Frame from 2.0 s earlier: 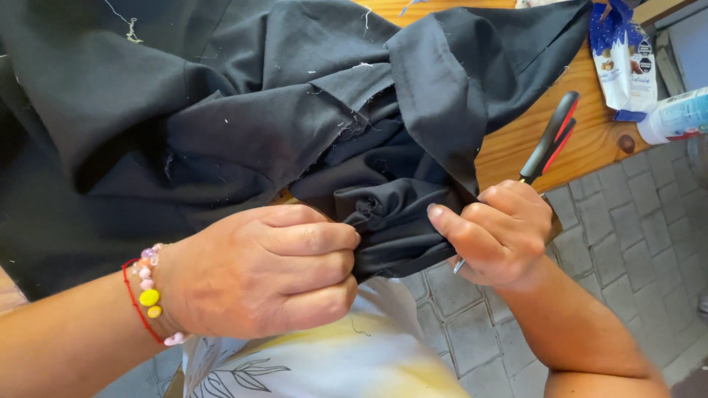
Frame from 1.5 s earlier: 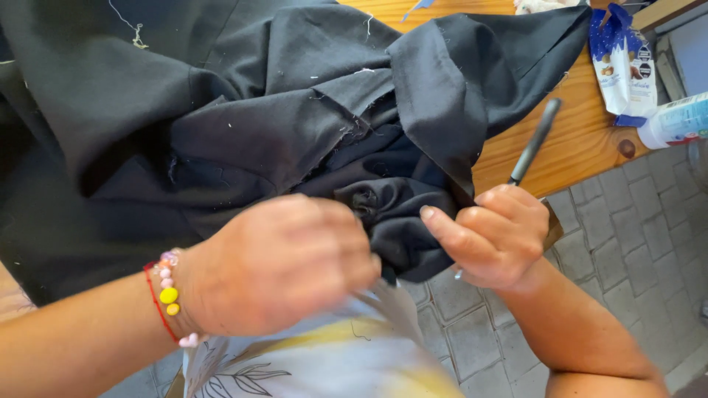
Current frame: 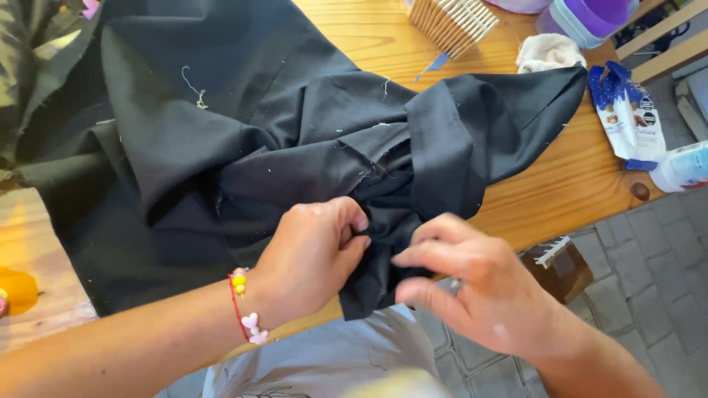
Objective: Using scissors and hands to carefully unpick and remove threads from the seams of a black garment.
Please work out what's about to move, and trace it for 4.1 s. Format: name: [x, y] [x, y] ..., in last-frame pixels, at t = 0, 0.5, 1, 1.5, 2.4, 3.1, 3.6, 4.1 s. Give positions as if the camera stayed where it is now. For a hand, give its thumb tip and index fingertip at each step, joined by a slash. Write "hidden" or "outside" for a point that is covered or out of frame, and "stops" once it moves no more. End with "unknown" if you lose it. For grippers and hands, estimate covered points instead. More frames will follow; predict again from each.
black garment: [282, 160] [286, 158] [294, 159] [298, 164] [297, 160] [299, 158] [323, 122] [357, 110]
red and black scissors: [457, 283] [481, 226] [504, 209] [493, 227] [495, 220] [475, 250] hidden hidden
left hand: [362, 241]/[358, 239] [385, 261]/[350, 274] [356, 257]/[345, 262] [373, 247]/[372, 257] [339, 229]/[300, 258] [440, 248]/[442, 249] [240, 205]/[247, 195] [352, 168]/[352, 170]
right hand: [397, 298]/[397, 260] [390, 259]/[431, 275] [415, 243]/[458, 256] [401, 287]/[416, 220] [427, 236]/[474, 258] [422, 258]/[446, 222] [610, 176]/[581, 176] [659, 168]/[628, 151]

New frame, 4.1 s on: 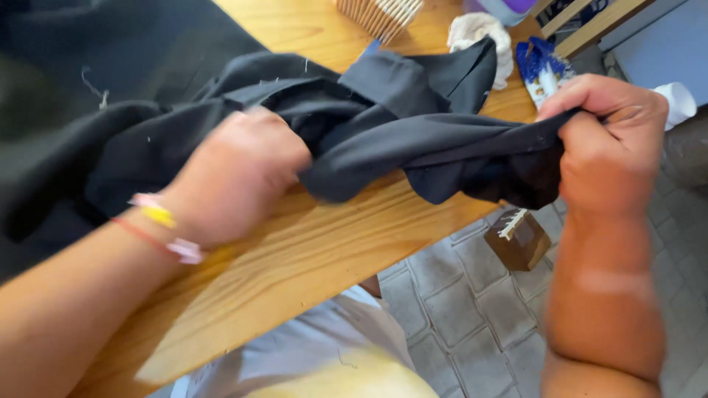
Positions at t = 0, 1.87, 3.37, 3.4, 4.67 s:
black garment: [277, 105] [341, 153] [272, 158] [272, 157] [253, 165]
red and black scissors: hidden [464, 239] [424, 212] [424, 213] [417, 223]
left hand: [282, 165]/[283, 168] [197, 181]/[264, 141] [316, 246]/[318, 245] [316, 244]/[319, 245] [312, 276]/[305, 274]
right hand: [565, 131]/[538, 119] [409, 278]/[379, 260] [380, 242]/[374, 258] [379, 247]/[374, 260] [335, 254]/[309, 227]

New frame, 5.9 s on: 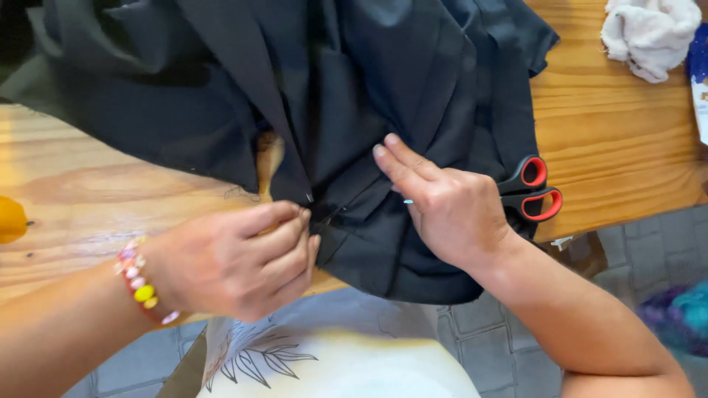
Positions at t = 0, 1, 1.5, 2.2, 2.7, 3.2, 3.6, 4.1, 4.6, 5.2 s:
black garment: [321, 116] [306, 93] [315, 110] [303, 123] [295, 117] [298, 108] [305, 107] [303, 87] [319, 90] [333, 96]
red and black scissors: [498, 196] [531, 174] [542, 227] [424, 193] [413, 187] [433, 209] [459, 208] [563, 211] [580, 231] [558, 232]
left hand: [313, 263]/[315, 250] [341, 235]/[320, 247] [329, 250]/[337, 231] [309, 266]/[308, 248] [297, 229]/[300, 220] [320, 182]/[315, 200] [309, 170]/[300, 192] [305, 141]/[293, 154] [274, 95]/[252, 119] [441, 234]/[429, 237]
right hand: [421, 201]/[378, 152] [449, 185]/[416, 166] [458, 200]/[437, 126] [345, 219]/[314, 209] [371, 225]/[328, 233] [397, 248]/[371, 281] [457, 261]/[431, 291] [488, 222]/[458, 188] [547, 247]/[511, 230] [517, 245]/[472, 232]

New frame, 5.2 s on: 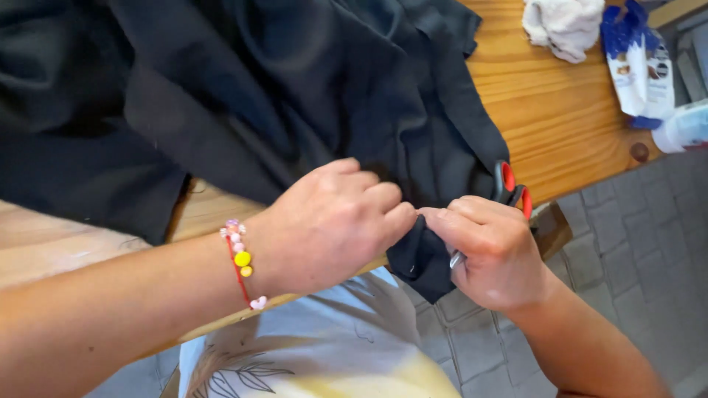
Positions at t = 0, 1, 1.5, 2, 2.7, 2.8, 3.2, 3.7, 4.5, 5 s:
black garment: [265, 105] [275, 95] [270, 107] [244, 115] [239, 121] [244, 123] [255, 119] [226, 99] [256, 117] [237, 119]
red and black scissors: [498, 210] [590, 216] [587, 222] [535, 205] [544, 146] [535, 139] [468, 228] [612, 167] [481, 224] [429, 212]
left hand: [391, 227]/[379, 231] [308, 212]/[312, 168] [153, 114]/[144, 129] [234, 189]/[227, 201] [282, 285]/[256, 290] [305, 282]/[290, 287] [319, 255]/[295, 267] [285, 198]/[275, 209] [312, 260]/[305, 242] [311, 271]/[296, 260]
right hand: [464, 227]/[422, 221] [492, 211]/[490, 188] [531, 215]/[550, 258] [406, 203]/[421, 152] [473, 114]/[471, 111] [469, 112]/[461, 104] [363, 272]/[361, 200] [540, 152]/[519, 119] [368, 230]/[347, 210] [369, 237]/[340, 255]

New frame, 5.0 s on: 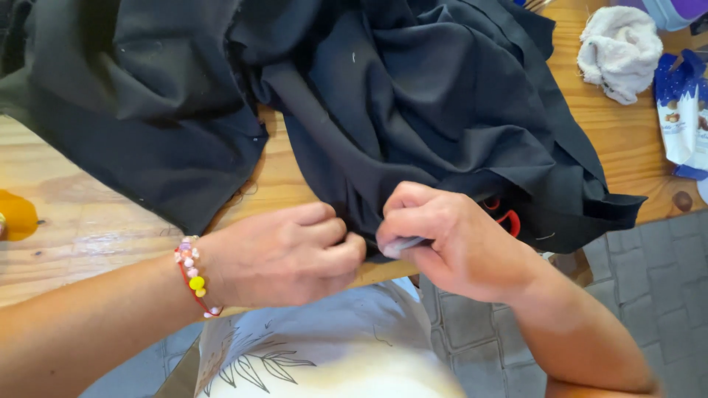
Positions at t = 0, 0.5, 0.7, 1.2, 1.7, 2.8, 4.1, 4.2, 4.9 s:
black garment: [315, 116] [316, 123] [319, 122] [319, 124] [322, 117] [361, 106] [315, 129] stops
red and black scissors: [481, 227] [468, 223] [470, 225] [492, 230] [515, 216] [594, 238] [523, 180] [522, 180] [470, 171]
left hand: [362, 266]/[346, 254] [394, 256]/[393, 213] [375, 245]/[386, 257] [365, 249]/[338, 240] [371, 281]/[365, 288] [229, 116]/[242, 116] [360, 278]/[349, 278] [344, 269]/[365, 262] [356, 244]/[327, 254]
right hand: [417, 243]/[389, 255] [405, 241]/[403, 245] [415, 255]/[425, 262] [423, 268]/[455, 273] [421, 234]/[422, 246] [565, 241]/[554, 244] [444, 155]/[448, 158] [444, 157]/[451, 161] [393, 157]/[388, 166]

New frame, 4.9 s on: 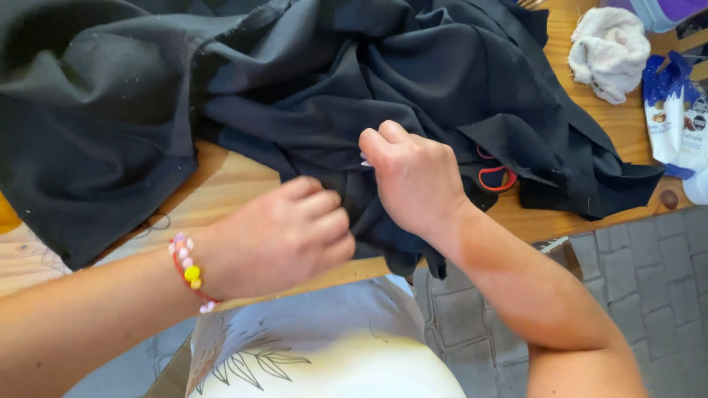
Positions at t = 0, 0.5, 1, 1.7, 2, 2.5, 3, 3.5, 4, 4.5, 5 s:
black garment: [310, 122] [298, 121] [292, 84] [408, 110] [366, 108] [351, 136] [348, 152] [335, 188] [330, 194] [334, 182] [345, 172]
red and black scissors: [465, 168] [493, 176] [474, 225] [522, 223] [497, 231] [497, 235] [480, 248] [473, 244] [466, 226] [480, 218] [438, 163]
left hand: [351, 239]/[322, 250] [274, 213]/[298, 202] [67, 40]/[44, 61] [200, 96]/[197, 90] [237, 98]/[210, 90] [264, 213]/[270, 212] [338, 248]/[348, 231] [340, 350]/[353, 318] [324, 356]/[309, 348] [290, 302]/[297, 307] [323, 312]/[327, 293]
right hand: [388, 154]/[384, 162] [384, 153]/[390, 130] [432, 263]/[394, 251] [475, 227]/[454, 219] [459, 278]/[396, 251] [449, 263]/[395, 251] [416, 290]/[373, 278] [371, 271]/[364, 214] [380, 198]/[389, 199] [399, 176]/[413, 178] [413, 163]/[418, 159]

